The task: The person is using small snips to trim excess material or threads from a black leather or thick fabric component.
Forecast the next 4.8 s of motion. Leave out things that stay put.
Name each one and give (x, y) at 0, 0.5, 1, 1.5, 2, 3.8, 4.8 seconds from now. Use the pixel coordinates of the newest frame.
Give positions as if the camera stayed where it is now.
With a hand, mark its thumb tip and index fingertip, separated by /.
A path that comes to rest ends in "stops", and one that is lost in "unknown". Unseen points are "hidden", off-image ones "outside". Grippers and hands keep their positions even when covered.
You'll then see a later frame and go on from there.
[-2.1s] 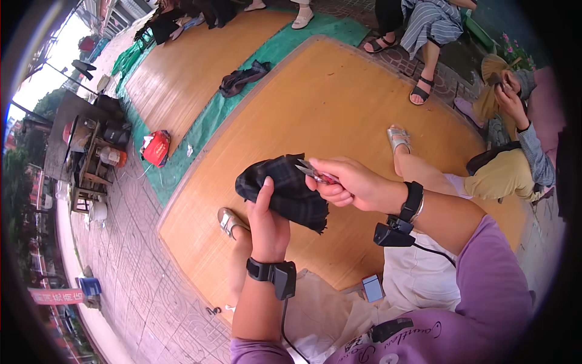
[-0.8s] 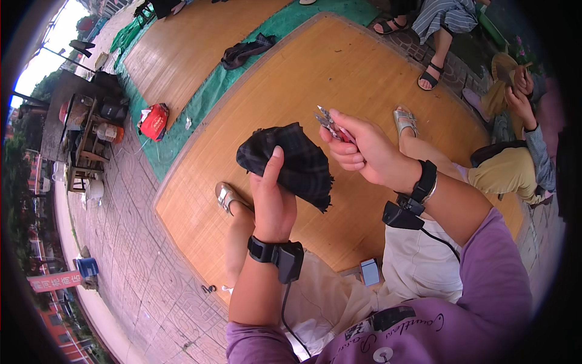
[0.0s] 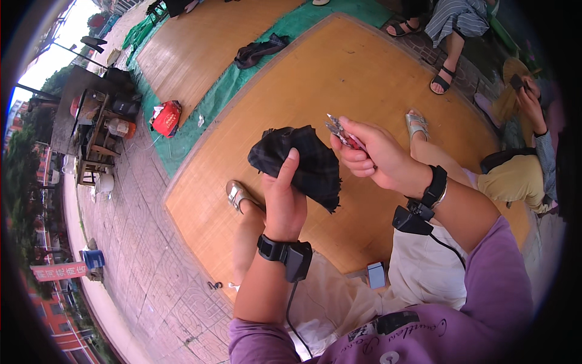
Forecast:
red-handled thread snips: (344, 134) (340, 157) (346, 142) (348, 141) (337, 148) (351, 135) (341, 148)
left hand: (295, 149)/(295, 139) (299, 151)/(304, 144) (292, 149)/(296, 136) (285, 150)/(293, 138) (295, 149)/(303, 138) (278, 150)/(284, 137) (295, 155)/(295, 142)
right hand: (345, 118)/(343, 147) (337, 138)/(339, 169) (346, 122)/(343, 150) (348, 119)/(346, 149) (337, 133)/(335, 163) (352, 116)/(348, 143) (339, 132)/(336, 161)

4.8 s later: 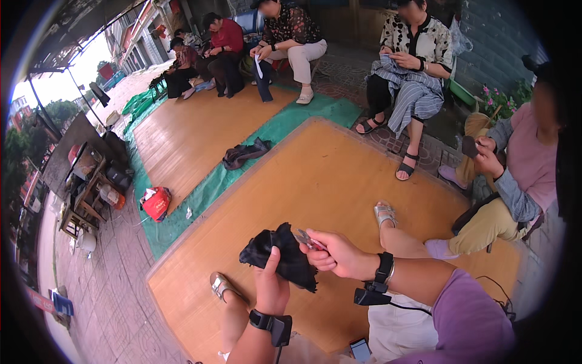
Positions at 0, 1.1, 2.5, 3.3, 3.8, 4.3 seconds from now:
red-handled thread snips: (311, 241) (309, 237) (325, 216) (302, 246) (305, 238) (308, 238)
left hand: (276, 248)/(276, 238) (275, 243)/(281, 234) (262, 240)/(267, 229) (275, 244)/(277, 235) (275, 244)/(278, 234) (272, 240)/(273, 231)
right hand: (310, 229)/(308, 251) (310, 224)/(308, 247) (326, 203)/(322, 223) (302, 233)/(305, 258) (308, 225)/(306, 250) (308, 226)/(307, 246)

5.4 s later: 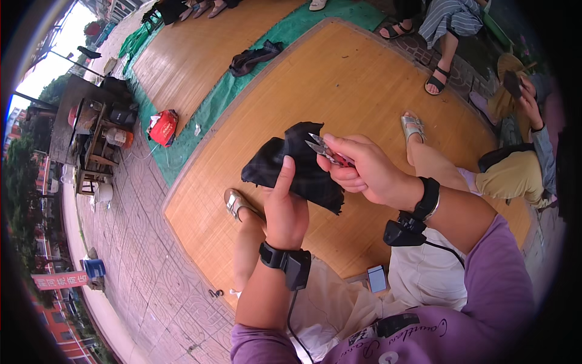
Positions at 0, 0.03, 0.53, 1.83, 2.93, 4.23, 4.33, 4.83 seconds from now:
dark plaid fabric piece: (296, 166) (294, 165) (284, 166) (293, 167) stops
red-handled thread snips: (329, 152) (332, 149) (325, 162) (328, 153) (330, 153) (325, 160) (326, 159) (357, 115)
right hand: (332, 133)/(332, 165) (332, 132)/(333, 163) (326, 142)/(326, 179) (330, 135)/(327, 170) (330, 134)/(326, 168) (326, 142)/(328, 176) (327, 142)/(327, 175) (358, 101)/(351, 128)

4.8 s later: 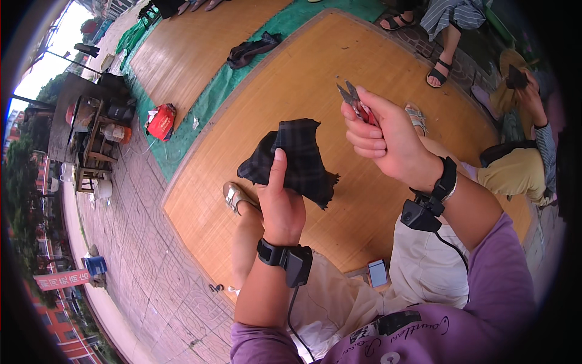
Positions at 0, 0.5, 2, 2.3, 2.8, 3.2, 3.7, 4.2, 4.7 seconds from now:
dark plaid fabric piece: (292, 160) (294, 157) (286, 155) (302, 161) (305, 169) (292, 162) (287, 163) (289, 161) (283, 163)
red-handled thread snips: (357, 106) (324, 153) (361, 107) (339, 119) (337, 132) (329, 149) (323, 157) (326, 151) (323, 143)
left hand: (278, 151)/(286, 137) (288, 152)/(295, 143) (270, 149)/(275, 132) (297, 159)/(301, 139) (298, 155)/(309, 141) (289, 151)/(295, 140) (289, 152)/(290, 142) (294, 153)/(292, 139) (284, 153)/(282, 140)
right hand: (359, 91)/(352, 119) (325, 133)/(329, 171) (362, 86)/(360, 124) (323, 127)/(329, 137) (318, 150)/(315, 138) (327, 136)/(323, 160) (320, 147)/(321, 170) (323, 140)/(325, 165) (321, 142)/(322, 162)

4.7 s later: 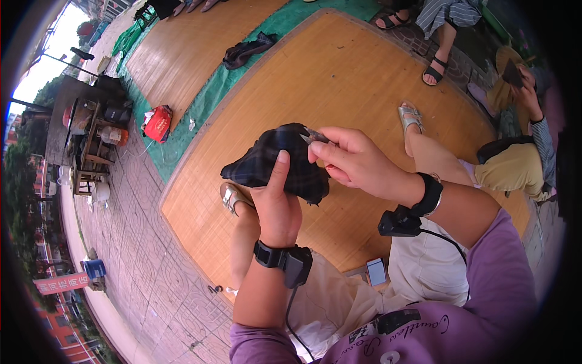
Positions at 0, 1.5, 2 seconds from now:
right hand: (317, 141)/(318, 160) (314, 150)/(320, 168) (313, 155)/(318, 172)

